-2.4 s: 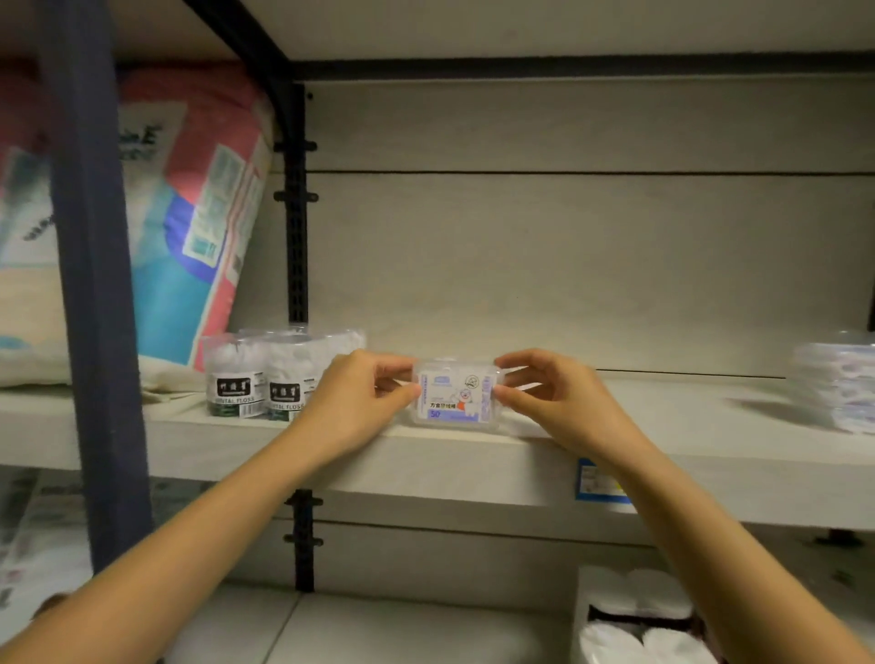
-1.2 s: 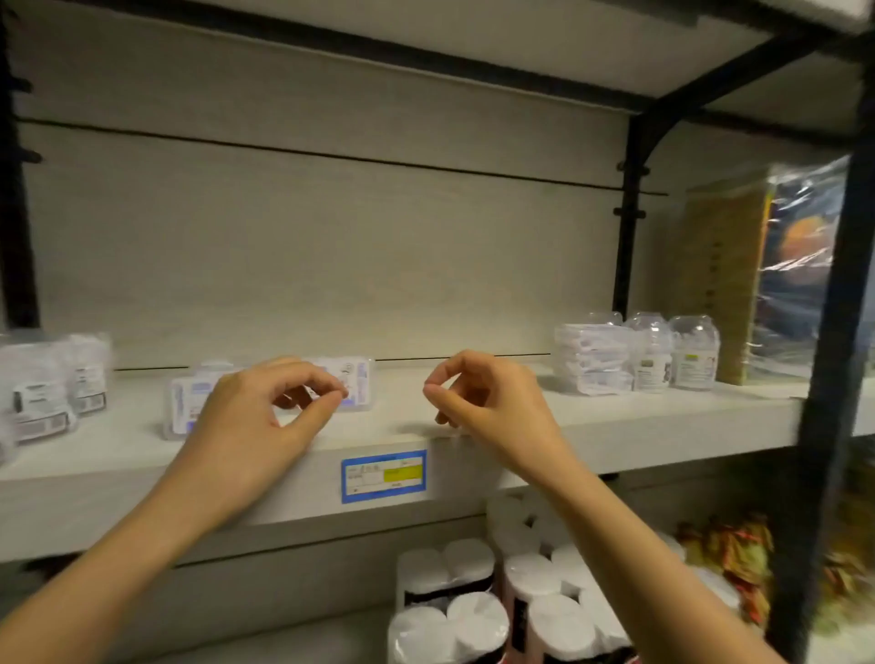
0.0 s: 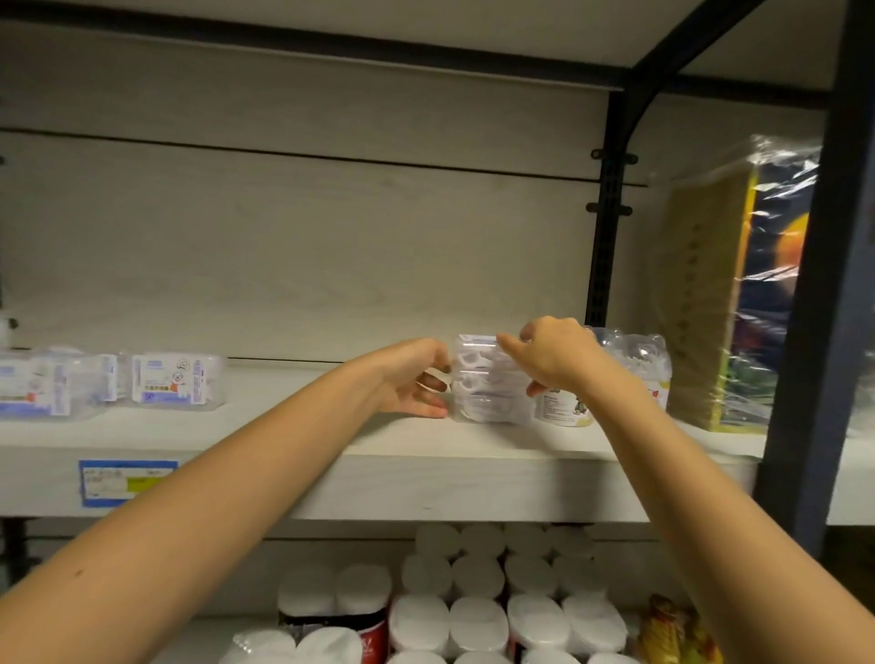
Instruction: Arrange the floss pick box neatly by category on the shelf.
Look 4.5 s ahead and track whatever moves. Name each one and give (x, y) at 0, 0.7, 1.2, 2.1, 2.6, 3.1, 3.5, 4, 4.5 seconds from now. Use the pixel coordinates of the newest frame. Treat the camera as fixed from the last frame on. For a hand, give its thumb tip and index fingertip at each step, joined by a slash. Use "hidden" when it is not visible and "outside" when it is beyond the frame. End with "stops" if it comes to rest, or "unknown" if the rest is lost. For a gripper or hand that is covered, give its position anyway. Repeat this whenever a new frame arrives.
clear floss pick box with purple label: (489, 352) (495, 321) (544, 343) (525, 384) (285, 383) (108, 370) (132, 391) (138, 384) (138, 384)
clear floss pick box with purple label: (489, 381) (489, 381) (489, 381) (400, 375) (69, 380) outside outside outside outside
left hand: (452, 366)/(454, 376) (467, 356)/(465, 293) (466, 403)/(459, 324) (374, 408)/(370, 325) (28, 425)/(19, 317) outside outside outside outside
right hand: (504, 330)/(523, 365) (524, 311)/(516, 311) (578, 344)/(555, 334) (585, 399)/(541, 377) (308, 405)/(345, 362) (144, 363)/(158, 349) (160, 395)/(187, 371) (121, 344)/(156, 319) outside

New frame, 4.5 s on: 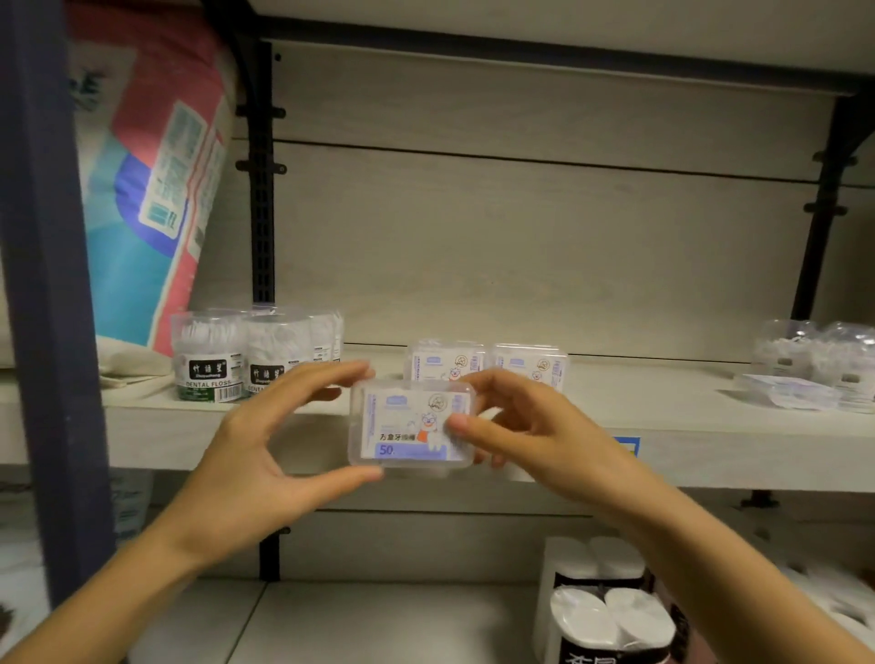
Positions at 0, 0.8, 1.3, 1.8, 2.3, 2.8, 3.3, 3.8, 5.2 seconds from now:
clear floss pick box with purple label: (412, 424) (445, 380) (456, 384) (456, 384) (456, 384) (456, 384) (456, 384) (456, 384) (442, 379)
clear floss pick box with purple label: (787, 392) (787, 392) (787, 392) (787, 392) (783, 387) outside (685, 356) (547, 378) (532, 383)
left hand: (376, 470)/(382, 362) (416, 370)/(422, 340) (595, 390)/(591, 389) (788, 372)/(767, 362) (788, 405)/(751, 370) (856, 385)/(845, 311) (626, 328)/(628, 310) (510, 343)/(512, 335) (412, 306)/(420, 350)
right hand: (446, 418)/(439, 392) (470, 383)/(480, 355) (694, 398)/(690, 398) (820, 390)/(786, 343) (792, 402)/(753, 351) outside (703, 357)/(670, 326) (565, 371)/(572, 346) (547, 323)/(534, 353)

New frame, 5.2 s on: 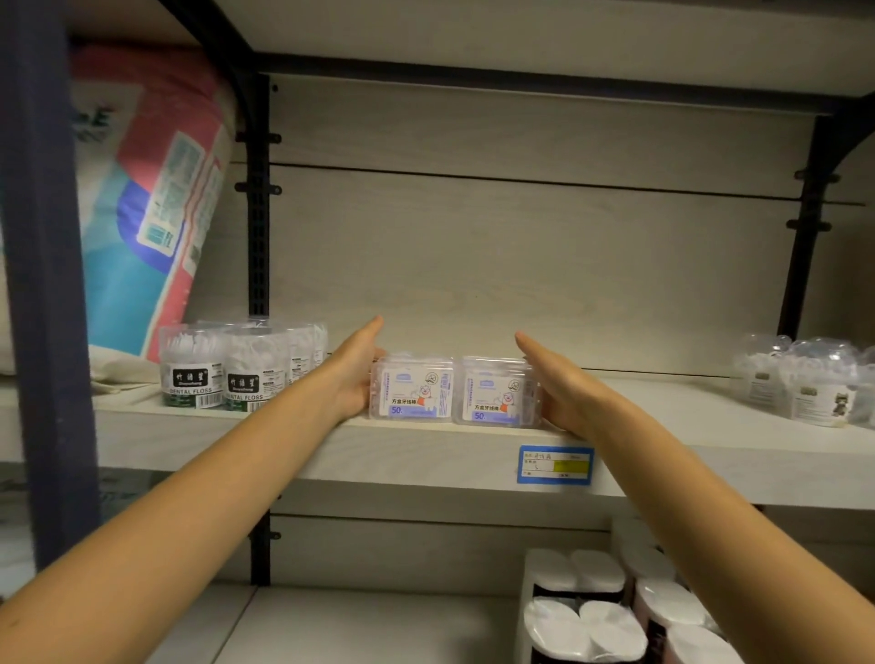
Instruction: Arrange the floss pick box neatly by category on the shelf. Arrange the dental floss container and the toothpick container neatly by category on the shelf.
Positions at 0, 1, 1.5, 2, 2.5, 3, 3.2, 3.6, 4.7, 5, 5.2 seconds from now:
round dental floss jar with black label: (193, 366) (193, 366) (193, 366) (189, 368) (214, 302) (556, 341) (607, 350) (576, 391) (546, 370) stops
round dental floss jar with black label: (256, 368) (256, 368) (256, 368) (253, 372) (298, 311) (638, 352) (679, 354) (639, 394) (588, 377) stops
left hand: (386, 320)/(398, 362) (401, 348)/(406, 356) (208, 281)/(228, 285) (210, 336)/(205, 307) (245, 254)/(244, 227) (599, 294)/(552, 271) (648, 309)/(594, 281) (612, 359)/(569, 334) (535, 303)/(531, 310) (342, 329)/(342, 335) (236, 310)/(240, 316)
right hand: (514, 337)/(506, 366) (504, 349)/(504, 361) (370, 330)/(357, 329) (215, 350)/(258, 308) (269, 271)/(299, 245) (644, 316)/(622, 284) (680, 323)/(660, 293) (628, 371)/(622, 346) (603, 334)/(599, 336) (499, 342)/(496, 340) (379, 327)/(375, 327)

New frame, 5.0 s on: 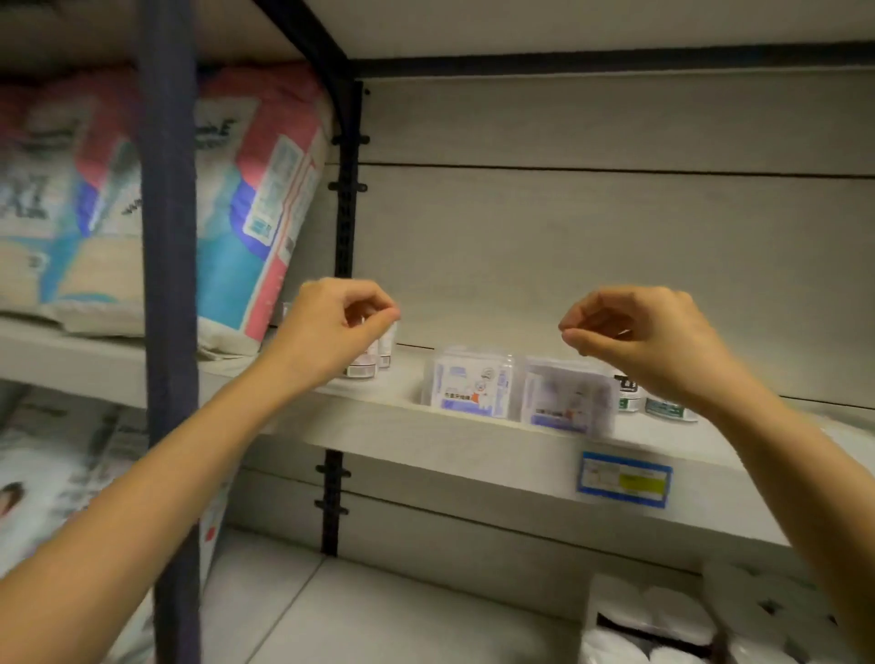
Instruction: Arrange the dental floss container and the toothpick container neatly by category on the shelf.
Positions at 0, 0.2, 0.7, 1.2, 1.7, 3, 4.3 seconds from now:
round dental floss jar with black label: (302, 336) (302, 336) (303, 340) (278, 308) (378, 329) (672, 405) (629, 406)
round dental floss jar with black label: (361, 359) (361, 359) (352, 346) (328, 311) (442, 335) (748, 414) (699, 423)
left hand: (399, 313)/(398, 319) (309, 291)/(313, 297) (320, 306)/(316, 302) (295, 276)/(300, 257) (408, 286)/(415, 264) (698, 374)/(685, 339) (327, 291)/(333, 293)
right hand: (560, 337)/(556, 334) (436, 314)/(432, 313) (331, 319)/(370, 301) (298, 277)/(340, 259) (409, 287)/(452, 261) (765, 389)/(742, 358) (407, 312)/(405, 316)

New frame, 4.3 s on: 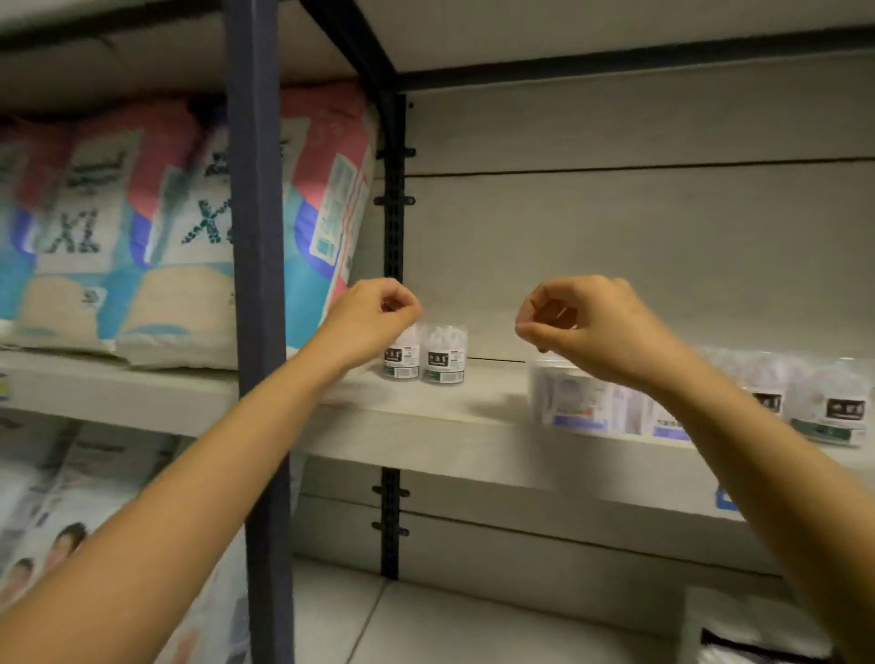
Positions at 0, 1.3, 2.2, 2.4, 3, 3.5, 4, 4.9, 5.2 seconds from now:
round dental floss jar with black label: (401, 353) (399, 319) (776, 362) (846, 377) (813, 402) (797, 405) (801, 416) stops
round dental floss jar with black label: (443, 355) (459, 320) outside outside outside (869, 410) (863, 418) stops
left hand: (417, 309)/(421, 310) (425, 284)/(402, 298) outside/(745, 292) outside/(812, 297) outside/(793, 322) (867, 366)/(781, 324) (815, 396)/(792, 346) outside outside
right hand: (519, 326)/(517, 331) (438, 293)/(451, 269) outside/(858, 273) outside outside outside/(860, 340) outside outside outside

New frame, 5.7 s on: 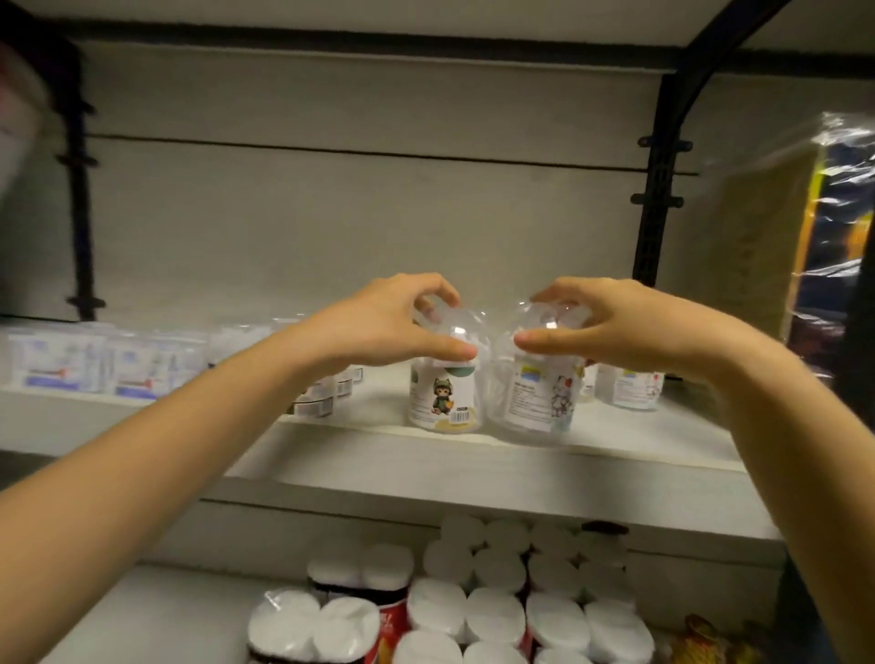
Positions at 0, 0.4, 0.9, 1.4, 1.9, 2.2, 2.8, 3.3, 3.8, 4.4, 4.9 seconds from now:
clear domed toothpick container with dark cartoon figure: (446, 376) (351, 372) (352, 360) (365, 352) (420, 343) (420, 343) (420, 343) hidden hidden hidden hidden
clear domed toothpick container with white cartoon cat: (541, 376) (430, 378) (419, 363) (427, 355) (472, 336) (472, 336) (472, 336) hidden hidden hidden hidden
clear domed toothpick container with dark cartoon figure: (562, 366) (562, 366) (562, 366) (562, 366) (562, 366) (569, 366) (540, 347) (401, 359) (382, 376) stops
clear domed toothpick container with white cartoon cat: (633, 383) (633, 383) (633, 383) (633, 383) (633, 383) (640, 367) (642, 346) (478, 360) (463, 379) (471, 383) (471, 383)
left hand: (484, 351)/(470, 308) (422, 350)/(414, 307) (412, 340)/(405, 306) (420, 329)/(402, 302) (578, 332)/(557, 308) (600, 342)/(573, 311) (580, 318)/(552, 289) (437, 326)/(420, 296) (395, 355)/(404, 311) (407, 282)/(411, 285) (419, 287)/(410, 313)
right hand: (511, 334)/(516, 293) (435, 348)/(464, 310) (453, 348)/(461, 308) (449, 341)/(461, 299) (617, 329)/(631, 306) (612, 347)/(628, 310) (617, 319)/(627, 284) (445, 330)/(462, 293) (434, 357)/(435, 309) (462, 296)/(457, 286) (458, 323)/(450, 311)

